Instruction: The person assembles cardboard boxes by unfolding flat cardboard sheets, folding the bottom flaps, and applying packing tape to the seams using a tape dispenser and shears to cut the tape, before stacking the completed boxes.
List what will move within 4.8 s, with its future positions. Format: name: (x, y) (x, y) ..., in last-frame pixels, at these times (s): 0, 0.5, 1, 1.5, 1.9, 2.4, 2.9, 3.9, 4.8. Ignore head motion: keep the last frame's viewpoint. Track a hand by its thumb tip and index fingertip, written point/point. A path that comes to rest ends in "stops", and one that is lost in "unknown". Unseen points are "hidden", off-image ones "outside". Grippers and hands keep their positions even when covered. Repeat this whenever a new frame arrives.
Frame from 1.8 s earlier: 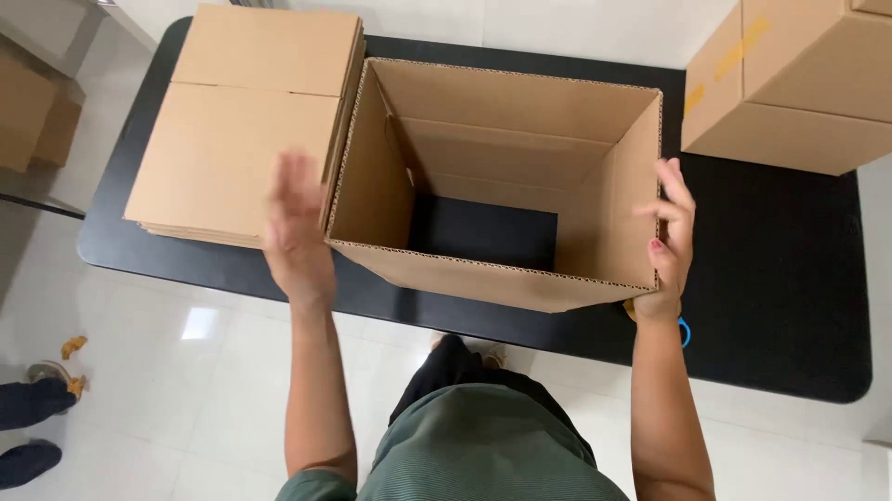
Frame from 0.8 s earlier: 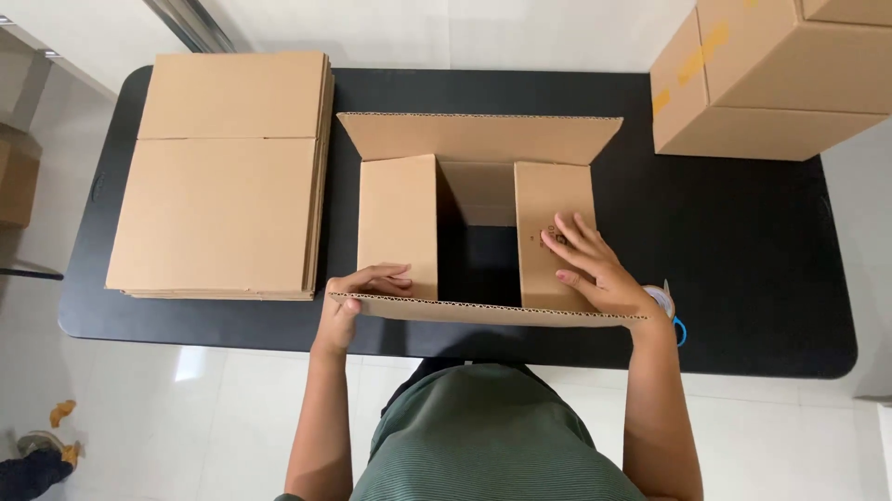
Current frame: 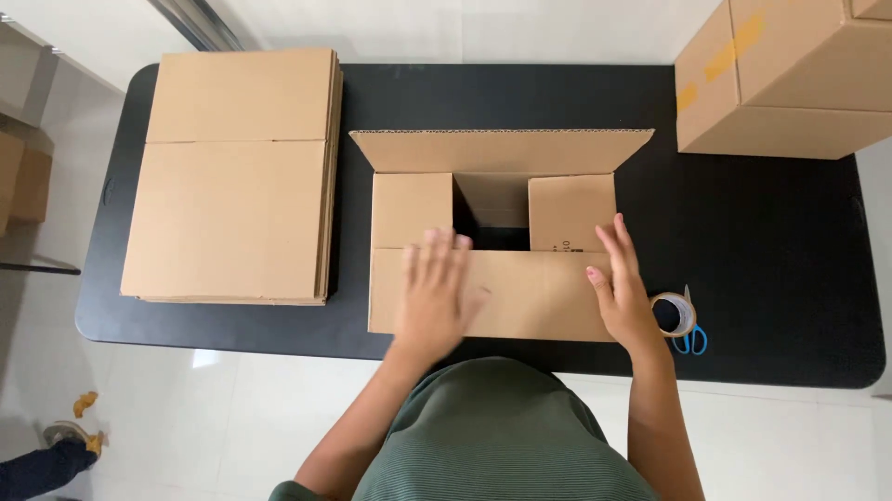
brown cardboard box: (495, 239) (490, 240) (495, 250) (496, 256) stops
roll of tan packing tape: (672, 315) (672, 315) (672, 315) (672, 315) (684, 321) (682, 267) (474, 238) (455, 244) (493, 256)
left hand: (486, 290)/(467, 239) (536, 354)/(528, 267) (543, 342)/(499, 252) (545, 311)/(529, 252) (571, 314)/(557, 252) (521, 282)/(504, 237) (404, 254)/(439, 236) (362, 236)/(363, 237) (377, 253)/(378, 256)
right hand: (592, 265)/(597, 226) (553, 161)/(555, 116) (560, 266)/(534, 242) (556, 295)/(548, 259) (693, 332)/(690, 318) (687, 279)/(688, 274) (474, 229)/(474, 239) (457, 259)/(461, 222) (469, 263)/(477, 235)

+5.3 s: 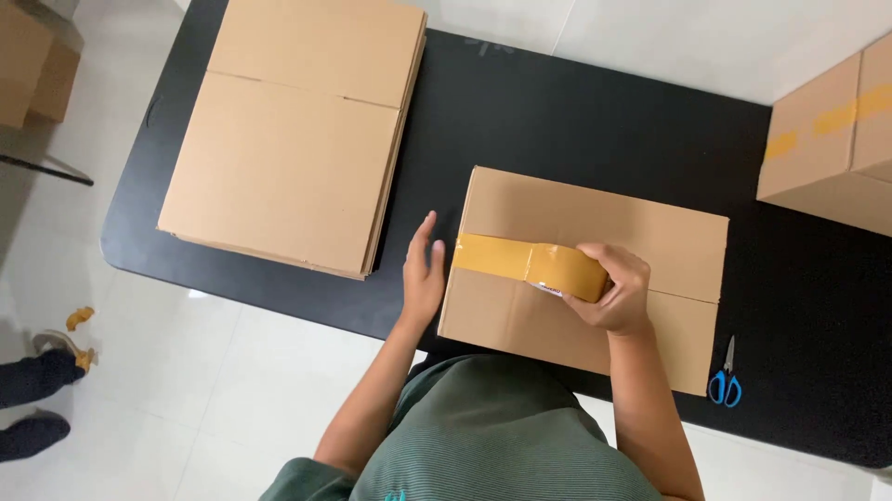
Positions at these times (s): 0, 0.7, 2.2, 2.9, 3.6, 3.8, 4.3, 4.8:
brown cardboard box: (584, 278) (592, 280) (597, 281) (610, 283) (628, 285) (568, 265) (639, 287) (653, 296)
roll of tan packing tape: (569, 273) (580, 272) (753, 319) (743, 318) (737, 317) (730, 318) (752, 326) (751, 329)
blue-handled scissors: (726, 376) (726, 376) (726, 376) (726, 376) (726, 376) (726, 376) (726, 376) (705, 376)
left hand: (439, 246)/(432, 215) (510, 320)/(503, 192) (533, 300)/(521, 200) (763, 379)/(730, 291) (787, 365)/(741, 293) (582, 267)/(533, 244) (771, 378)/(741, 308) (801, 477)/(811, 442)
right hand: (559, 278)/(575, 255) (575, 275)/(582, 251) (754, 315)/(760, 308) (757, 312)/(758, 304) (748, 321)/(764, 303) (749, 323)/(755, 306) (759, 324)/(784, 309) (700, 389)/(718, 395)

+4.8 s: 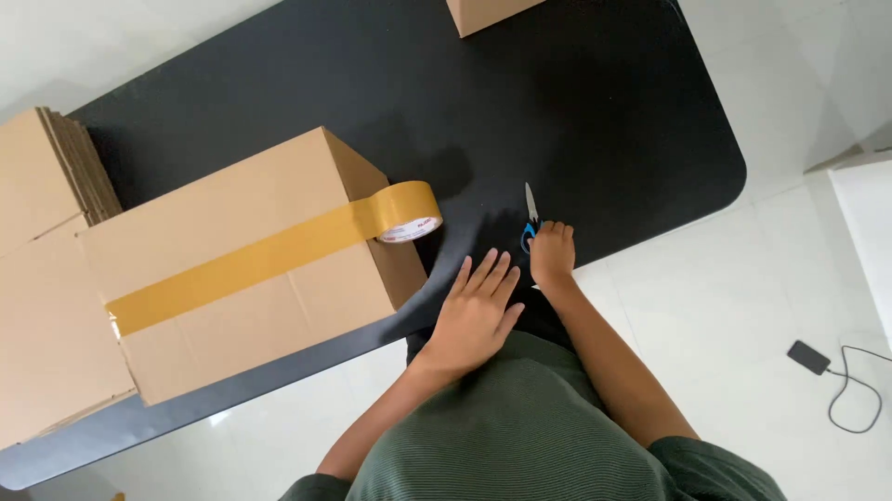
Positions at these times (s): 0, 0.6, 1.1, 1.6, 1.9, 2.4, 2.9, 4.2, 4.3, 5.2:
brown cardboard box: (251, 262) (228, 263) (234, 263) (234, 263) (242, 252) stops
roll of tan packing tape: (407, 212) (407, 212) (411, 193) (433, 187) (433, 170) (444, 172) (449, 171) (471, 233) (471, 232) (476, 238)
blue-handled scissors: (532, 224) (467, 197) (456, 195) (479, 192) (476, 169) (444, 260) (429, 231) (499, 214) (497, 212) (496, 222)
left hand: (523, 305)/(518, 266) (345, 246)/(300, 201) (344, 247)/(280, 208) (367, 231)/(323, 185) (430, 141)/(434, 149) (440, 157)/(447, 158) (445, 155)/(453, 155) (481, 251)/(483, 254) (480, 251)/(483, 252) (281, 260)/(220, 234)
right hand: (530, 241)/(546, 234) (443, 223)/(454, 190) (439, 200)/(453, 187) (466, 187)/(477, 184) (465, 167)/(481, 162) (428, 262)/(436, 286) (410, 238)/(428, 262) (512, 237)/(512, 218) (509, 239)/(506, 222) (383, 188)/(380, 194)

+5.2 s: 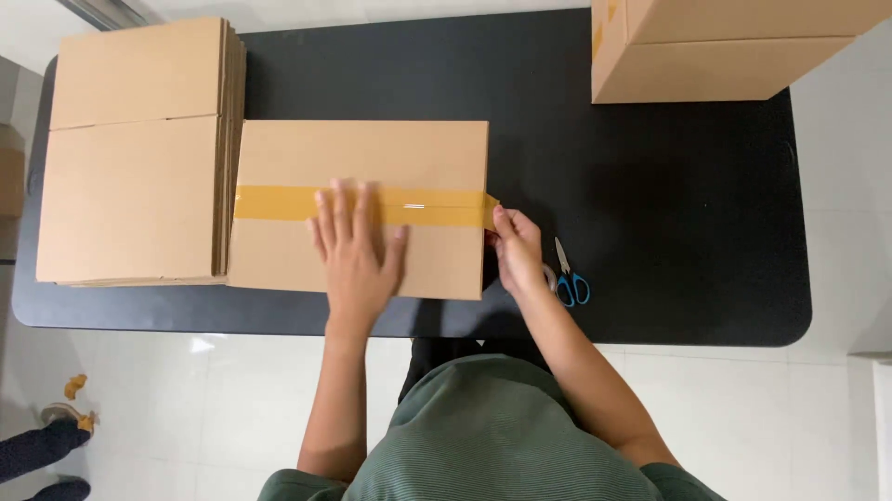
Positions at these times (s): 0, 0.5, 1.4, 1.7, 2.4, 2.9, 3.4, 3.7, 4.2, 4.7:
brown cardboard box: (360, 207) (358, 209) (354, 210) (357, 208) (366, 185) (353, 227) (351, 228) (360, 232) (372, 239) (372, 238)
left hand: (405, 229)/(366, 186) (424, 238)/(389, 187) (228, 215)/(195, 191) (197, 171)/(243, 179) (139, 234)/(176, 159) (188, 251)/(266, 222) (250, 252)/(263, 231) (299, 250)/(271, 212) (315, 249)/(276, 222) (388, 250)/(385, 211)
right hand: (495, 206)/(488, 210) (489, 212)/(492, 210) (472, 208)/(458, 207) (484, 207)/(464, 206) (534, 179)/(512, 176) (422, 254)/(411, 239) (442, 209)/(416, 231) (406, 187)/(419, 153) (393, 238)/(376, 228) (383, 268)/(383, 230)

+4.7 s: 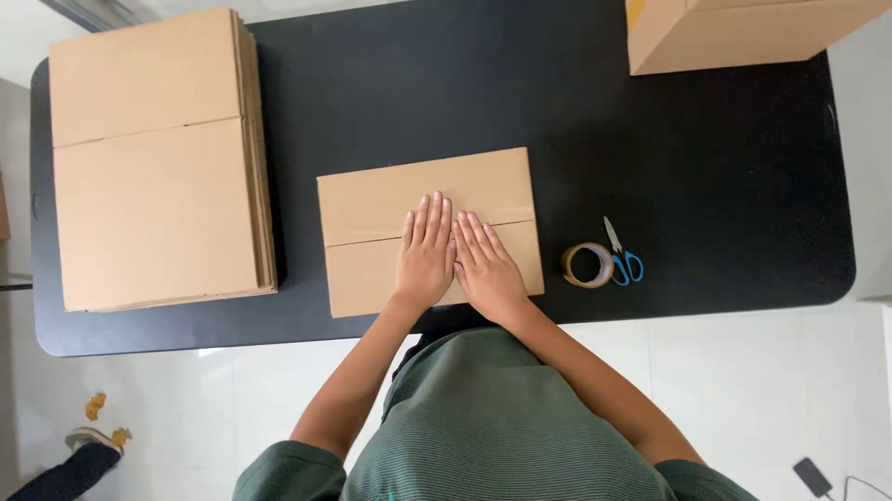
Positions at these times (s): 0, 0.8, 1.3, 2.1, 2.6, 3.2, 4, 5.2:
roll of tan packing tape: (587, 264) (585, 265) (583, 222) (424, 225) (419, 229) (415, 224) (405, 221) (385, 244)
left hand: (455, 244)/(448, 204) (475, 231)/(471, 199) (452, 242)/(469, 230) (388, 236)/(404, 220) (398, 229)/(397, 207) (398, 215)/(396, 205) (365, 218)/(350, 189) (295, 239)/(272, 227)
right hand: (455, 263)/(453, 224) (589, 295)/(586, 281) (610, 231)/(596, 226) (426, 213)/(422, 214) (413, 222)/(415, 225) (407, 216)/(413, 223) (377, 218)/(386, 213) (397, 249)/(368, 230)

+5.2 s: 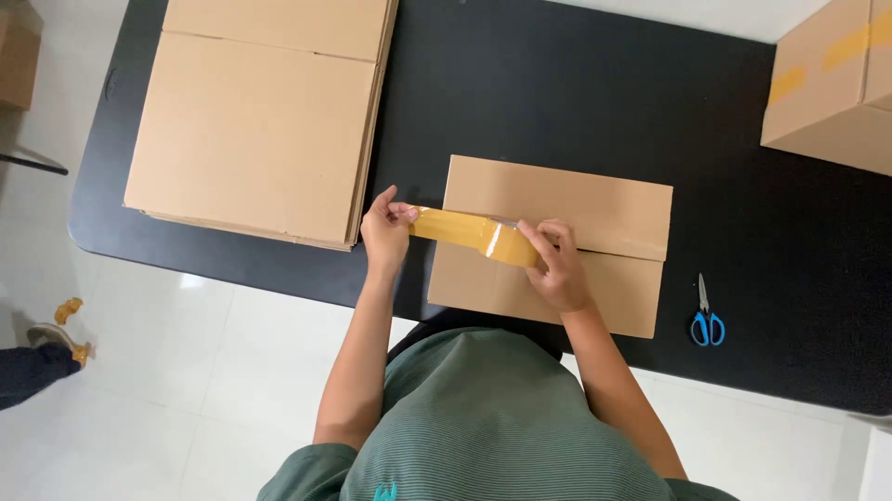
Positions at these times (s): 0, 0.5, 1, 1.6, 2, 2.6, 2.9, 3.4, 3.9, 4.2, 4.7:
brown cardboard box: (552, 245) (552, 245) (552, 245) (554, 249) (552, 251) (546, 245) (540, 242) (529, 246) stops
roll of tan packing tape: (514, 244) (510, 241) (513, 242) (513, 243) (514, 245) (628, 255) (696, 268) (681, 267) stops
left hand: (415, 210)/(392, 190) (419, 214)/(395, 193) (437, 220)/(421, 201) (456, 244)/(423, 203) (482, 278)/(434, 187) (467, 277)/(488, 179) (467, 271)/(487, 179) (462, 272)/(485, 181) (470, 270)/(467, 187) (577, 287)/(543, 230) (544, 256)/(496, 223)
right hand: (531, 253)/(523, 226) (515, 253)/(517, 224) (519, 252)/(520, 224) (524, 253)/(520, 227) (527, 254)/(520, 228) (645, 266)/(635, 234) (708, 269)/(708, 252) (691, 270)/(693, 252) (695, 264)/(687, 253) (687, 262)/(687, 252) (696, 266)/(692, 254)

